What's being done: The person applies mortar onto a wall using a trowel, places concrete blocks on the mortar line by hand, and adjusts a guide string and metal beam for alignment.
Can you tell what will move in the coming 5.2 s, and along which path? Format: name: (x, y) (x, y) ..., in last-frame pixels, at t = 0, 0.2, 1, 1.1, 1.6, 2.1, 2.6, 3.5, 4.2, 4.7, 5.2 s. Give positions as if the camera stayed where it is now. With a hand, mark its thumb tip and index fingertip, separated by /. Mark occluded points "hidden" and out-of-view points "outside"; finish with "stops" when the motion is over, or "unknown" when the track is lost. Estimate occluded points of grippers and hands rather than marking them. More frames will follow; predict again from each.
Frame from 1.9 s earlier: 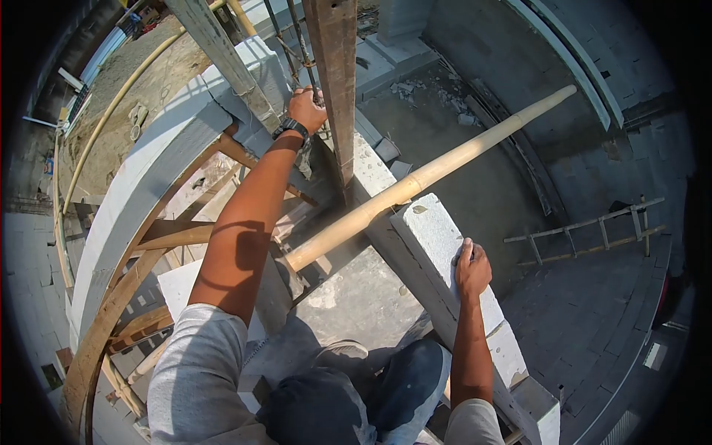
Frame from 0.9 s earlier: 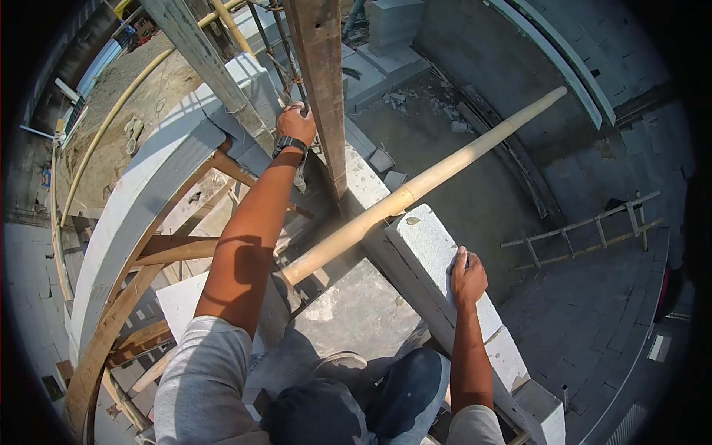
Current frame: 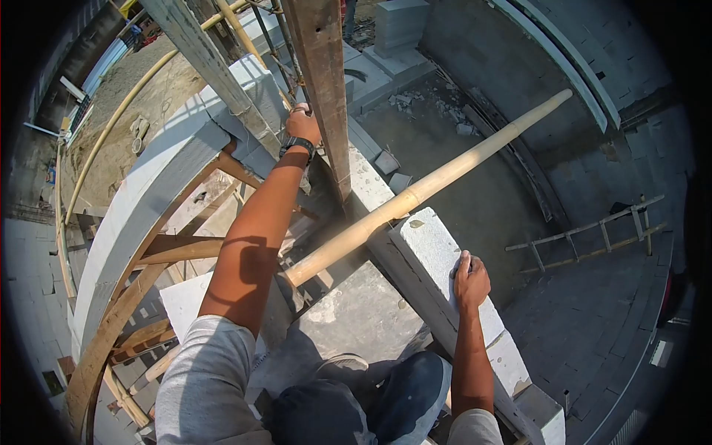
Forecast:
thin white guide string: hidden hidden (316, 136) (316, 136) (322, 128) (327, 121) (332, 115) (311, 134) (308, 156) (357, 150) (355, 152)
left hand: (316, 107)/(310, 107) (313, 109)/(313, 111) (315, 119)/(318, 118) (316, 119)/(314, 118) (314, 119)/(310, 113) (303, 109)/(298, 104) (319, 111)/(310, 110) (291, 108)/(297, 113) (300, 130)/(304, 127) (345, 113)/(351, 108) (328, 136)/(336, 130)

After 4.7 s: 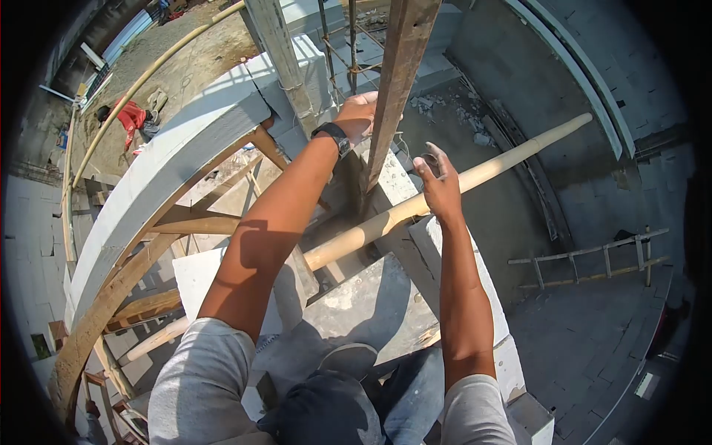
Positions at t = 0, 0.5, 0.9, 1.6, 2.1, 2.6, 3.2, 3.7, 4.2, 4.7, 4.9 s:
thin white guide string: (400, 142) (399, 144) (414, 152) (430, 162) (408, 102) (405, 99) (399, 119) (417, 96) (472, 168) (471, 202) (470, 199)
left hand: (394, 106)/(399, 101) (375, 125)/(382, 121) (358, 152)/(362, 153) (359, 96)/(359, 86) (368, 87)/(375, 87) (377, 63)/(382, 67) (373, 76)/(382, 71) (379, 70)/(389, 67) (367, 79)/(376, 76) (363, 72)/(374, 75) (364, 59)/(360, 60)
right hand: (420, 159)/(427, 148) (399, 153)/(390, 154) (400, 162)/(402, 154) (374, 160)/(375, 152) (434, 85)/(430, 83) (394, 87)/(386, 88) (400, 113)/(394, 120) (433, 100)/(428, 110) (529, 246)/(522, 245) (517, 310)/(512, 309) (521, 315)/(516, 315)

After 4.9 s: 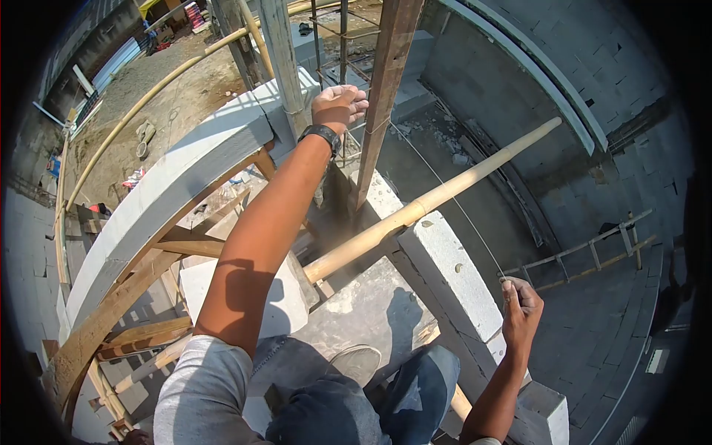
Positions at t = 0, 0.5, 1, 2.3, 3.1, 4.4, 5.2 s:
thin white guide string: (447, 191) (462, 195) (472, 184) (472, 196) (466, 200) (474, 214) (511, 294)
left hand: (354, 87)/(350, 88) (356, 95)/(359, 99) (350, 76)/(360, 84) (346, 66)/(334, 64) (357, 67)/(344, 74) (341, 74)/(340, 72) (411, 232)/(393, 213)
right hand: (507, 282)/(503, 284) (529, 288)/(522, 287) (556, 275)/(547, 271) (550, 295)/(546, 294) (542, 307)/(537, 305) (552, 327)/(547, 327) (561, 388)/(557, 387)

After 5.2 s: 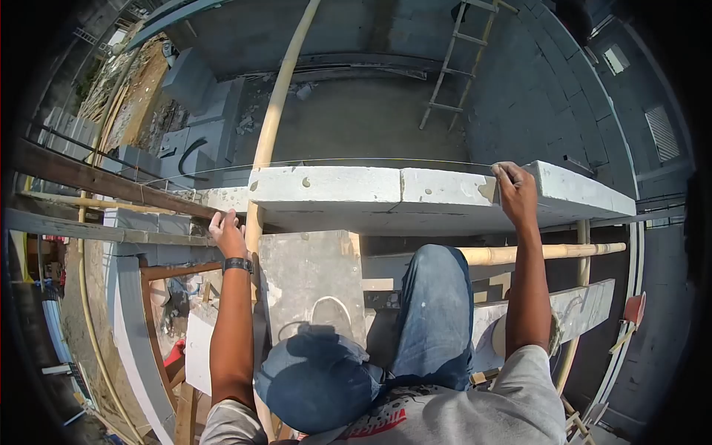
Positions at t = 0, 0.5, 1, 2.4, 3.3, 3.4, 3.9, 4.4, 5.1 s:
thin white guide string: (334, 159) (471, 199) (577, 220) (602, 230) (610, 225) (611, 224) (604, 229) (604, 222) (597, 220)
left hand: (232, 211)/(219, 213) (442, 239)/(430, 228) (554, 219)/(543, 213) (599, 235)/(593, 234) (612, 227)/(608, 227) (613, 228)/(609, 227) (604, 231)/(599, 233) (603, 221)/(599, 221) (592, 220)/(591, 222)
right hand: (497, 168)/(497, 169) (565, 207)/(564, 210) (597, 224)/(598, 221) (572, 434)/(567, 437) (628, 321)/(625, 322) (619, 304)/(616, 305) (608, 231)/(606, 229) (609, 220)/(607, 220) (602, 219)/(600, 219)

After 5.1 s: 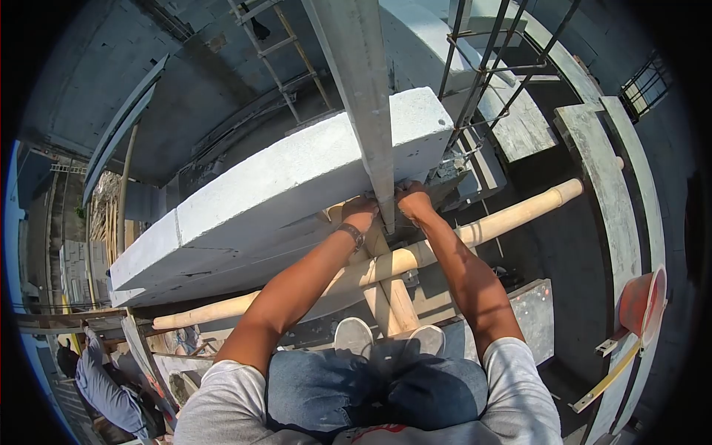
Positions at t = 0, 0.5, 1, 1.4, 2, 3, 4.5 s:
thin white guide string: (384, 198) (386, 204) (385, 206) (384, 207) (384, 209) (369, 215) (397, 161)
left hand: (373, 204)/(374, 207) (373, 195)/(376, 203) (371, 196)/(372, 201) (369, 201)/(372, 210) (375, 206)/(375, 207) (374, 207)/(372, 209) (343, 185)/(331, 188)
right hand: (393, 189)/(396, 189) (397, 199)/(394, 199) (398, 204)/(398, 204) (399, 204)/(402, 199) (400, 199)/(394, 203) (377, 223)/(372, 225) (472, 142)/(471, 148)

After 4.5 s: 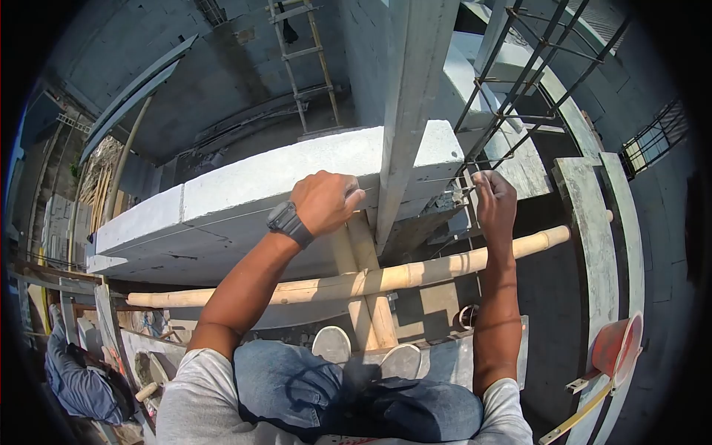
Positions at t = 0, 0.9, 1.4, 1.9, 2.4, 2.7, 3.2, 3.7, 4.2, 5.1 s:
thin white guide string: (412, 181) (417, 165) (412, 162) (438, 140) (181, 173) (188, 167) (155, 156) (149, 143) (156, 141) (224, 174)
left hand: (360, 194)/(347, 195) (346, 155)/(343, 158) (325, 143)/(316, 151) (382, 122)/(369, 125) (374, 113)/(377, 111) (376, 110)/(376, 108) (370, 95)/(366, 62) (407, 51)/outside (434, 67)/(366, 1) (396, 190)/(390, 145)
right hand: (479, 176)/(477, 181) (496, 160)/(500, 165) (515, 171)/(513, 174) (514, 168)/(511, 168) (410, 103)/(403, 102) (422, 103)/(414, 101) (459, 50)/(458, 57) (469, 26)/(465, 28) (473, 40)/(469, 42) (425, 167)/(432, 174)

